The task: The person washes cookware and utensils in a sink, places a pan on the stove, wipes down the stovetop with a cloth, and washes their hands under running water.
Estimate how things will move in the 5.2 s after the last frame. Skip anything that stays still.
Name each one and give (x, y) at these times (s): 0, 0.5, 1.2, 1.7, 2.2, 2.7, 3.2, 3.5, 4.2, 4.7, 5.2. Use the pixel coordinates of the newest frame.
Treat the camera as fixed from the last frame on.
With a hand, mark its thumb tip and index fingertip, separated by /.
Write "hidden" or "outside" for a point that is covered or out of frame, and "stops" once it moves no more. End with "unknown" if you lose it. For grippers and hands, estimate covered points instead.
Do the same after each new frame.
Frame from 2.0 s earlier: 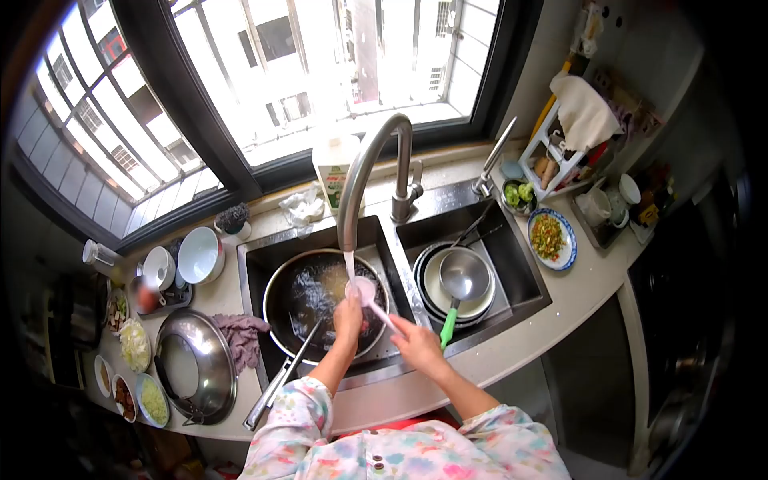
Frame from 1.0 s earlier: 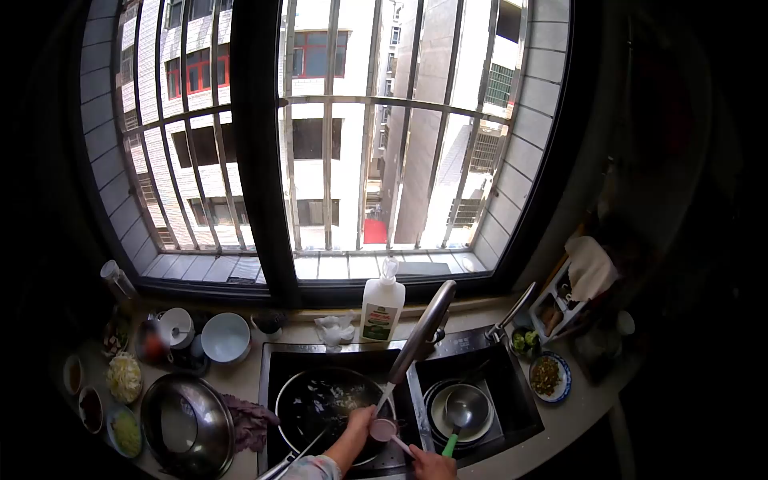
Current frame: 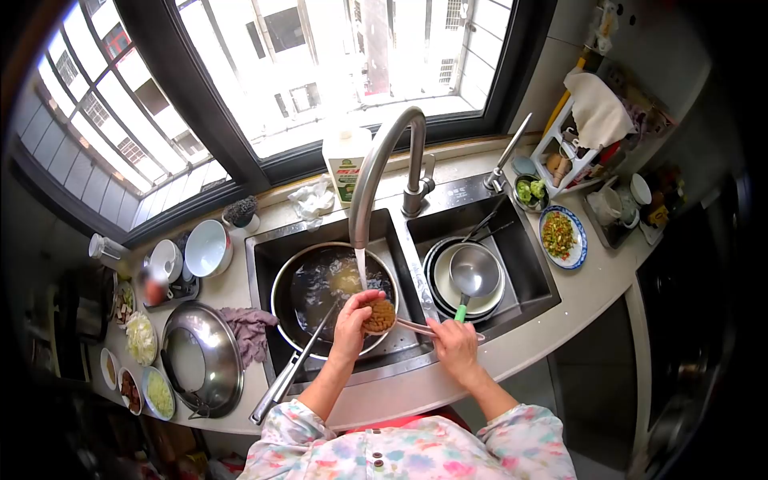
pink dish brush: (404, 324) (389, 310) (390, 306) (382, 313) (398, 324) (525, 296) (497, 315) stops
long steel ladle: (313, 338) (313, 338) (313, 338) (313, 338) (313, 338) (313, 338) (313, 338) (313, 338) (313, 338) (313, 338) (342, 359)
large gooseneck faucet: (386, 142) (386, 142) (386, 142) (386, 142) (386, 142) (386, 142) (386, 142) (386, 142) (386, 142) (388, 163) (393, 139)
left hand: (368, 311)/(376, 293) (364, 293)/(360, 284) (362, 282)/(367, 282) (364, 287)/(364, 291) (369, 288)/(370, 290) (373, 294)/(367, 299) (366, 285)/(368, 277) (375, 305)/(377, 304) (296, 384)/(283, 366) (283, 402)/(271, 379) (293, 395)/(303, 392)
right hand: (437, 335)/(432, 321) (417, 320)/(412, 310) (417, 318)/(415, 307) (405, 329)/(405, 320) (428, 347)/(427, 337) (533, 320)/(534, 311) (370, 281)/(367, 272) (367, 298)/(366, 297) (420, 168)/(420, 163) (415, 202)/(413, 195) (312, 370)/(317, 371)

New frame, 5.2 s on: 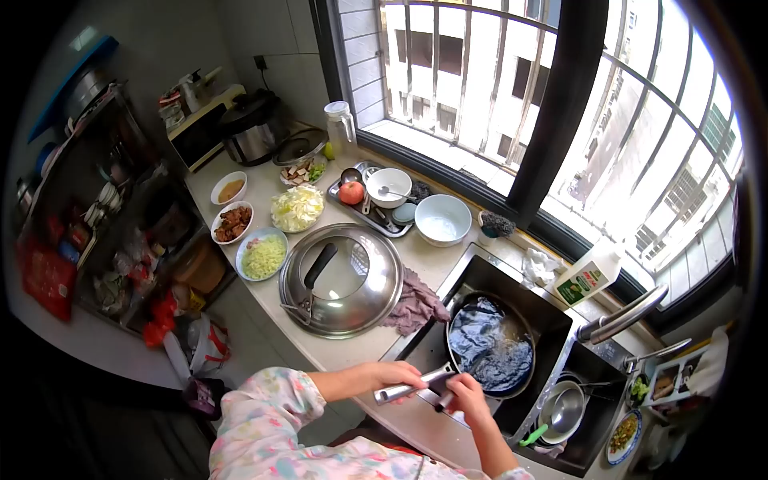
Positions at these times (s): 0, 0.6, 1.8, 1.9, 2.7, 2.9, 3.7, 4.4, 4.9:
black wok with steel handle: (490, 344) (510, 354) (534, 379) (533, 392) (590, 432) (595, 425) (582, 409) stops
long steel ladle: (454, 389) (528, 413) (527, 408) (528, 415) (598, 427) stops
blue-rimmed plate of chopped peppers: (624, 437) (624, 437) (624, 437) (624, 437) (625, 437) (622, 443) (622, 456) stops
thin curved water tap: (666, 350) (666, 350) (666, 350) (666, 350) (666, 350) (666, 350) (676, 328) (680, 335) (680, 335)
left hand: (425, 387)/(426, 390) (500, 391)/(495, 394) (478, 475)/(484, 464) outside outside outside outside/(521, 478) (510, 342)/(505, 329) (521, 265)/(527, 256)
right hand: (450, 382)/(449, 385) (523, 444)/(527, 431) (520, 478)/(534, 452) outside/(531, 460) (615, 456)/(614, 457) (614, 463)/(616, 459) (629, 375)/(637, 362) (602, 456)/(611, 444) outside

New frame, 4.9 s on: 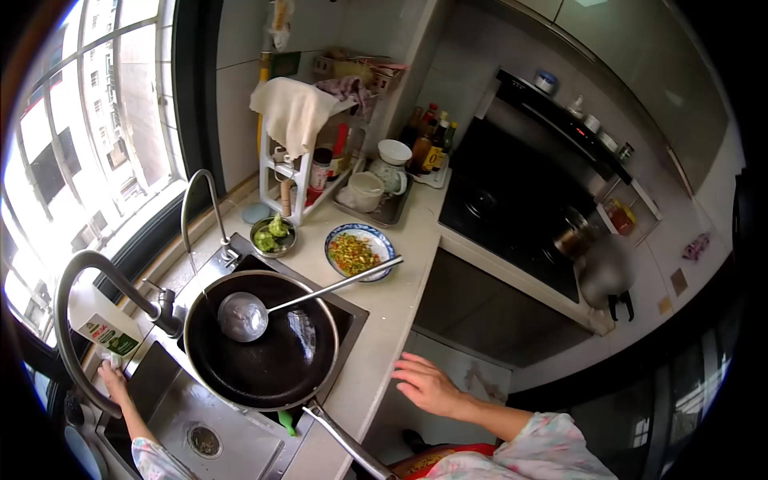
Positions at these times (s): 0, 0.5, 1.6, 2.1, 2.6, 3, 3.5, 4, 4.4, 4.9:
crumpled white cloth: (108, 359) (203, 461) (422, 231) (434, 202) (455, 214) (457, 199) (466, 214) (487, 220) (504, 225) (517, 232)
left hand: (114, 370)/(106, 360) (211, 470)/(199, 453) (430, 243)/(422, 231) (439, 216)/(438, 207) (450, 224)/(451, 217) (459, 210)/(458, 201) (465, 228)/(464, 219) (435, 241)/(433, 239) (501, 217)/(500, 218) (496, 221)/(493, 220)
right hand: (401, 386)/(395, 375) (393, 396)/(382, 388) (447, 254)/(442, 243) (458, 225)/(456, 217) (470, 225)/(467, 218) (485, 230)/(483, 221) (474, 227)/(471, 214) (434, 238)/(427, 229) (501, 224)/(497, 218) (518, 236)/(517, 231)

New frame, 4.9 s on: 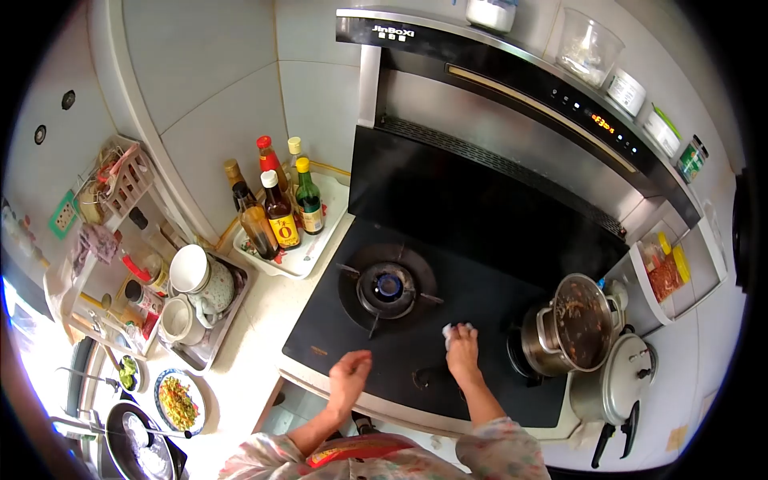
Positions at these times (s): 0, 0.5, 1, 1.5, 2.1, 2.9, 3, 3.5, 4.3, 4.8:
crumpled white cloth: (454, 334) (377, 238) hidden hidden (377, 151) (382, 168) (406, 179) (462, 212) (371, 168) (198, 419)
left hand: (368, 360)/(369, 353) (303, 318)/(300, 310) (286, 271)/(283, 276) (287, 270)/(284, 276) (288, 273)/(288, 278) (332, 259)/(331, 258) (329, 267)/(329, 265) (312, 287)/(312, 285) (291, 290)/(293, 289) (185, 405)/(184, 383)
right hand: (457, 338)/(457, 329) (379, 233)/(382, 220) (335, 221)/(336, 213) (327, 211)/(328, 208) (384, 162)/(378, 150) (389, 178)/(382, 164) (418, 188)/(411, 175) (474, 209)/(476, 201) (375, 174)/(370, 167) (216, 396)/(205, 395)

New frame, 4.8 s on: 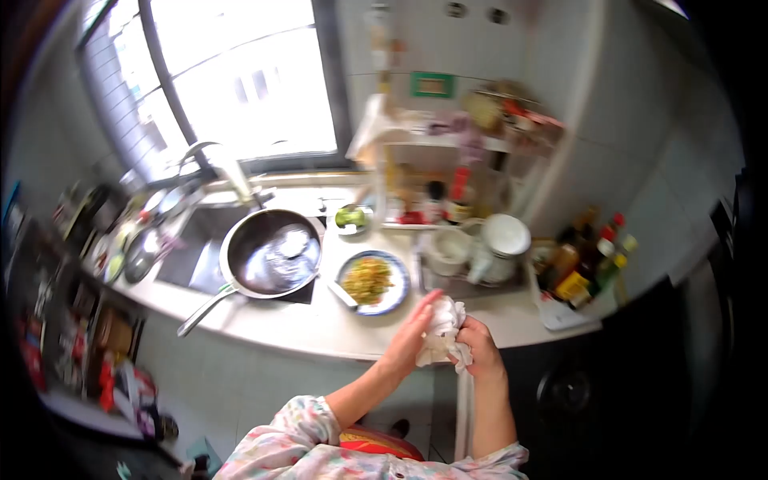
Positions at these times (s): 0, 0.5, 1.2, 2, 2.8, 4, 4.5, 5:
black wok with steel handle: (272, 253) (272, 253) (272, 253) (272, 253) (243, 241) (160, 211) (150, 221) (228, 287)
long steel ladle: (318, 269) (318, 269) (311, 264) (297, 283) (295, 280) (238, 264) (239, 272) (306, 316)
crumpled white cloth: (443, 332) (214, 307) (192, 294) (148, 288) stops
left hand: (431, 310)/(442, 296) (216, 308)/(220, 300) (192, 302)/(192, 290) (206, 295)/(212, 308) (187, 271)/(185, 271) (134, 261)/(131, 257) (123, 275)/(121, 271) (144, 335)/(149, 331)
right hand: (457, 331)/(447, 321) (217, 317)/(218, 304) (304, 277)/(305, 268) (274, 312)/(284, 306) (274, 322)/(286, 311) (245, 301)/(247, 285) (245, 323)/(247, 305) (249, 419)/(272, 409)

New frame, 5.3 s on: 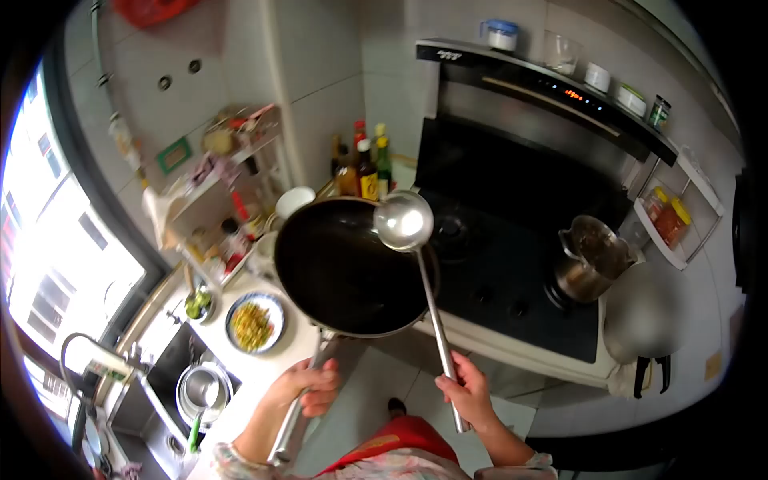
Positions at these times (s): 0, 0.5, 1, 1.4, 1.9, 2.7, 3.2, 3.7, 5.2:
black wok with steel handle: (355, 266) (439, 184) (379, 195) stops
long steel ladle: (426, 282) (483, 225) hidden hidden hidden hidden hidden hidden hidden
crumpled white cloth: outside outside outside outside outside outside outside outside (139, 437)
steel scoop with green handle: (204, 392) (204, 392) (204, 392) (210, 391) (207, 389) (199, 391) (213, 388) (190, 390) (185, 384)
thin curved water tap: (112, 287) (112, 287) (112, 287) (112, 287) (112, 287) (117, 292) (126, 296) (143, 295) (149, 272)
left hand: (329, 377)/(326, 372) (434, 258)/(429, 264) (255, 350)/(254, 347) (190, 410)/(186, 416) (196, 405)/(190, 414) (188, 405)/(184, 408) (212, 407)/(209, 409) (185, 412)/(184, 414) (133, 438)/(133, 435)
right hand: (438, 381)/(446, 355) (493, 271)/(497, 259) (444, 321)/(438, 321) (211, 383)/(213, 373) (208, 385)/(212, 371) (109, 320)/(107, 312) (117, 327)/(115, 318) (135, 323)/(133, 313) (124, 336)/(132, 339)

